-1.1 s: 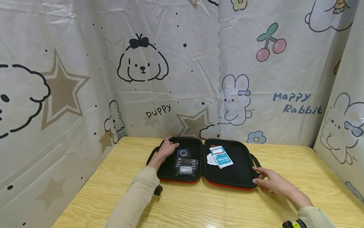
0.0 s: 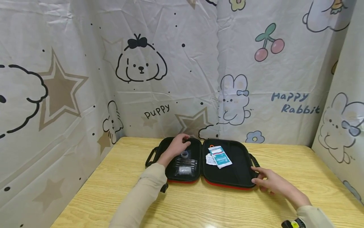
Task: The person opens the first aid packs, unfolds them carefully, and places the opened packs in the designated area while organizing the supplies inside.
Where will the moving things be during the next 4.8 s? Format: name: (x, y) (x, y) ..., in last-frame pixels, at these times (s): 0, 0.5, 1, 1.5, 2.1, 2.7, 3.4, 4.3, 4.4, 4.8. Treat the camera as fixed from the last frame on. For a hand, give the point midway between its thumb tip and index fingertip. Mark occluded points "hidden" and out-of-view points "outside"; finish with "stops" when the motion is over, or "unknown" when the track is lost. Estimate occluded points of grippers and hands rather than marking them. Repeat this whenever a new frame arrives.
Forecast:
small orange-handled scissors: (212, 146) (212, 146) (212, 146) (211, 146) (210, 146) (207, 140) (188, 133) (165, 138) (163, 140) (163, 143)
left hand: (189, 139) (202, 139) (210, 140) (211, 146) (212, 145) (204, 136) (185, 130) (164, 138) (163, 139) (161, 143)

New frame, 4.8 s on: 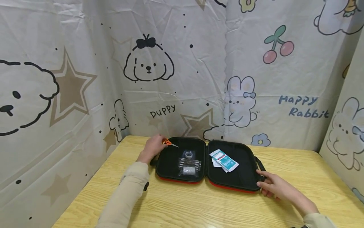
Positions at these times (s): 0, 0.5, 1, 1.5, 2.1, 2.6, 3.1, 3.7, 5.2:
small orange-handled scissors: (168, 143) (173, 146) (180, 148) (181, 149) (185, 151) stops
left hand: (166, 142) (170, 145) (178, 145) (177, 146) (178, 146) (180, 149) (204, 159) (209, 165) (208, 163)
right hand: (253, 175) (253, 175) (253, 175) (253, 175) (254, 175) (254, 175) (253, 175) (254, 175) (232, 154)

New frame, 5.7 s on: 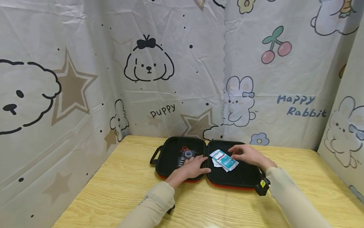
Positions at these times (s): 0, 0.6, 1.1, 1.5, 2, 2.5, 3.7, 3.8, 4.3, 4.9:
teal and white flat pack: (224, 160) (224, 160) (225, 159) (232, 155) (245, 157) (255, 163) (252, 176) (251, 175) (240, 175) (233, 174)
right hand: (228, 153) (229, 161) (229, 155) (237, 152) (249, 152) (259, 156) (253, 168) (252, 167) (241, 167) (240, 166)

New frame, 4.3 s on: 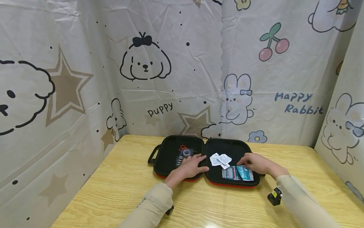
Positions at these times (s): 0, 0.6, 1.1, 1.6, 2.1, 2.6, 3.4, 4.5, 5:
teal and white flat pack: (238, 174) (231, 173) (231, 173) (225, 172) stops
right hand: (239, 165) (239, 164) (241, 171) (234, 171) (237, 170) (236, 169) (232, 158) (223, 155) (222, 159)

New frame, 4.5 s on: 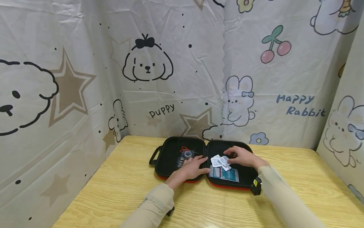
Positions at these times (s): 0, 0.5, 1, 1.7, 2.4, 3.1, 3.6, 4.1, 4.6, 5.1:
small white square sachet: (225, 161) (226, 162) (225, 163) (233, 160) (245, 160) (244, 164) (241, 164) (235, 165) stops
right hand: (224, 156) (223, 161) (225, 161) (233, 154) (245, 153) (244, 157) (241, 159) (234, 158) (236, 160) (237, 160)

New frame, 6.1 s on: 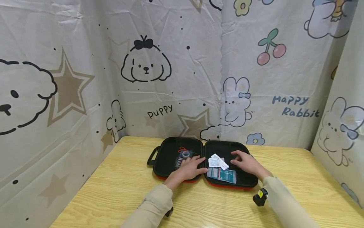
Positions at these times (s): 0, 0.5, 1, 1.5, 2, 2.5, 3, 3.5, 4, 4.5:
small white square sachet: (214, 162) (214, 162) (214, 162) (214, 162) (214, 162) (214, 162) (216, 158) (226, 157) (235, 158) (241, 162)
right hand: (229, 156) (233, 153) (227, 152) (219, 153) (214, 156) (213, 162) (215, 159) (224, 157) (233, 159) (239, 163)

